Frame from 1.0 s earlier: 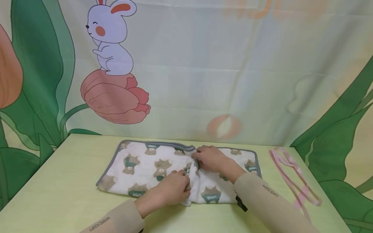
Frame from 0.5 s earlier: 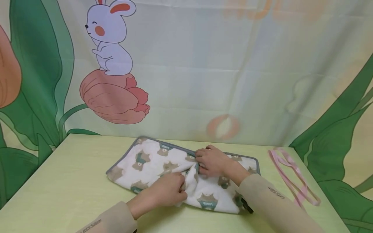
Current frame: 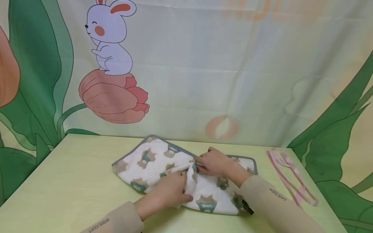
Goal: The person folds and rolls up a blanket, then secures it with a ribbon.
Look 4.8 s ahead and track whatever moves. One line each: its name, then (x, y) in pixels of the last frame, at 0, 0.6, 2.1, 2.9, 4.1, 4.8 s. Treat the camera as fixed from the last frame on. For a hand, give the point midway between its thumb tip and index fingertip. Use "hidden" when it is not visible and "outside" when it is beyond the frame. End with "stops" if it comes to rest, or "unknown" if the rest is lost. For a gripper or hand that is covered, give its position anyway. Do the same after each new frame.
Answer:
white bear-print blanket: (188, 178) (190, 182) (189, 183) (192, 184) (196, 182) (198, 182)
left hand: (184, 182) (174, 180) (175, 167) (169, 176) (172, 171) (173, 164)
right hand: (193, 160) (196, 167) (195, 179) (203, 176) (206, 167) (208, 166)

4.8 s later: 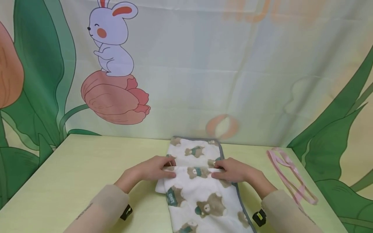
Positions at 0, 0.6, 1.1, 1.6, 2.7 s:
left hand: (173, 165) (170, 170) (167, 177) (168, 174) (163, 179)
right hand: (208, 168) (209, 171) (207, 178) (206, 172) (211, 182)

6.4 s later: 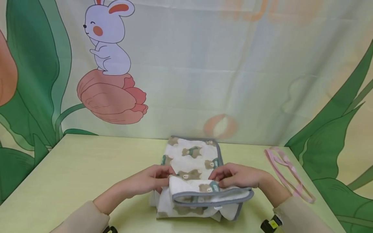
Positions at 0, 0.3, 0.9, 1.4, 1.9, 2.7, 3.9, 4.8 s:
white bear-print blanket: (195, 183) (192, 179) (192, 178) (192, 177) stops
left hand: (171, 174) (169, 161) (169, 163) (169, 158) (167, 157) (164, 166) (163, 145) (156, 180)
right hand: (207, 176) (205, 153) (215, 156) (212, 157) (215, 157) (216, 168) (213, 145) (215, 190)

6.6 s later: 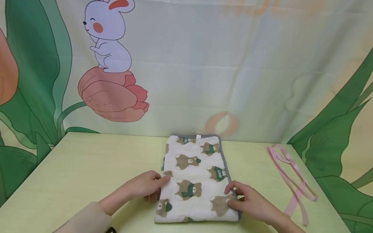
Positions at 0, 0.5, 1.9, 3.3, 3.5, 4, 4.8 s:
left hand: (165, 177) (163, 172) (170, 201) (166, 191) (167, 187) (167, 183) (168, 184)
right hand: (217, 187) (217, 197) (216, 205) (213, 192) (212, 187) (213, 185) (216, 185)

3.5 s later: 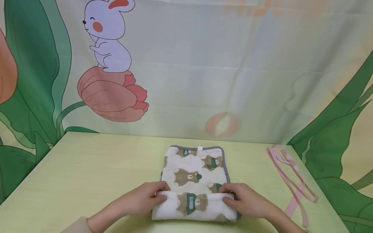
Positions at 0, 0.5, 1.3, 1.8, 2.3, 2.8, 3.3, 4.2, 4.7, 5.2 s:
left hand: (167, 188) (166, 184) (167, 184) (171, 198) (170, 196) (167, 189) (165, 183) (165, 174) (165, 169) (167, 151)
right hand: (212, 188) (213, 185) (216, 185) (210, 195) (214, 201) (215, 192) (214, 188) (215, 176) (214, 175) (209, 183)

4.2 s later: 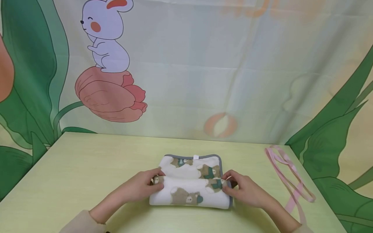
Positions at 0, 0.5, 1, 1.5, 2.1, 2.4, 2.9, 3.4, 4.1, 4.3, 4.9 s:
left hand: (164, 174) (163, 169) (165, 151) (165, 149) (166, 154) (170, 175) (168, 184) (166, 177) (166, 170) stops
right hand: (214, 176) (212, 175) (207, 183) (206, 189) (207, 189) (208, 189) (207, 182) (210, 178) (213, 164) (214, 162) (211, 159)

